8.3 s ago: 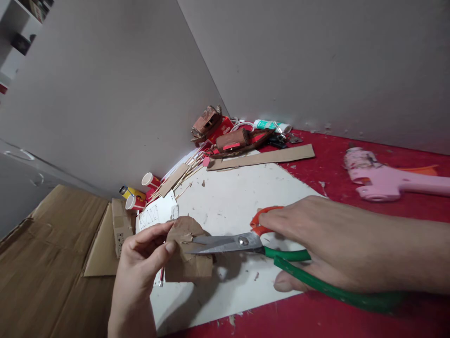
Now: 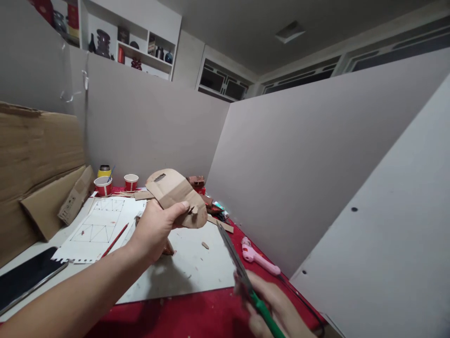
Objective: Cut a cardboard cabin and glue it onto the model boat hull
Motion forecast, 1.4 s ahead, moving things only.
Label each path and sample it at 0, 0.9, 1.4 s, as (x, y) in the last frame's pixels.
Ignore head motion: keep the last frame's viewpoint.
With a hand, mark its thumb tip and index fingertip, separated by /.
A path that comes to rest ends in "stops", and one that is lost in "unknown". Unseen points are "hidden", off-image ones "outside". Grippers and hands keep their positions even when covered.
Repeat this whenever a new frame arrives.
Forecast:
scissors with green and orange handles: (252, 293) (239, 240) (228, 243)
rounded cardboard piece with cutouts: (176, 196) (179, 205) (175, 200)
left hand: (191, 201)/(190, 194) (192, 210)/(185, 204) (190, 206)/(187, 194)
right hand: (244, 314)/(238, 286) (233, 247)/(245, 245) (222, 248)/(231, 266)

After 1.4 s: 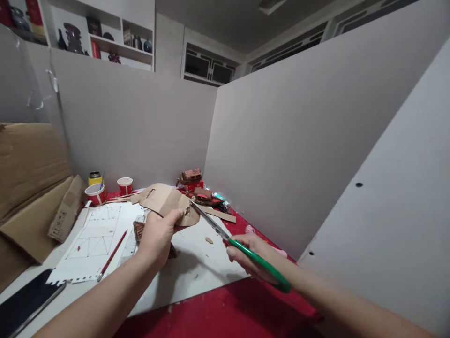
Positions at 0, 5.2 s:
scissors with green and orange handles: (231, 240) (228, 211)
rounded cardboard piece with cutouts: (169, 204) (178, 202)
right hand: (225, 248)/(237, 264) (214, 219)/(210, 226)

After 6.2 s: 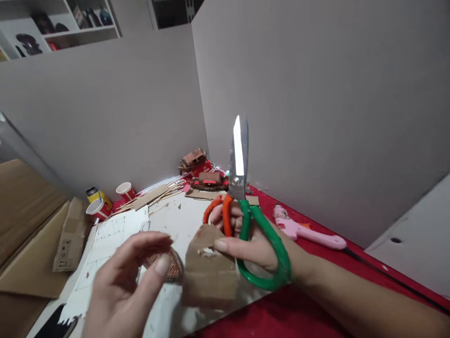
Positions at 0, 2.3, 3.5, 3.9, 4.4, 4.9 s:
scissors with green and orange handles: (239, 202) (200, 296) (201, 272) (204, 264) (205, 256) (209, 247)
rounded cardboard piece with cutouts: (210, 268) (157, 224) (157, 204) (157, 203) (165, 210) (168, 209)
left hand: (167, 251)/(165, 244) (147, 232)/(143, 243) (140, 221)/(135, 224) (151, 222)/(145, 222) (153, 221)/(147, 223) (164, 225)/(155, 215)
right hand: (212, 244)/(210, 223) (189, 325)/(202, 337) (192, 290)/(206, 302) (194, 277)/(210, 292) (196, 271)/(213, 276) (201, 262)/(218, 259)

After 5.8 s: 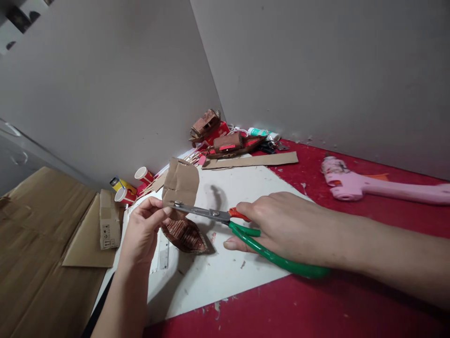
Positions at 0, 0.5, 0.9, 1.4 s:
left hand: (174, 207)/(162, 206) (172, 206)/(161, 206) (169, 209)/(157, 206) (165, 208)/(155, 206)

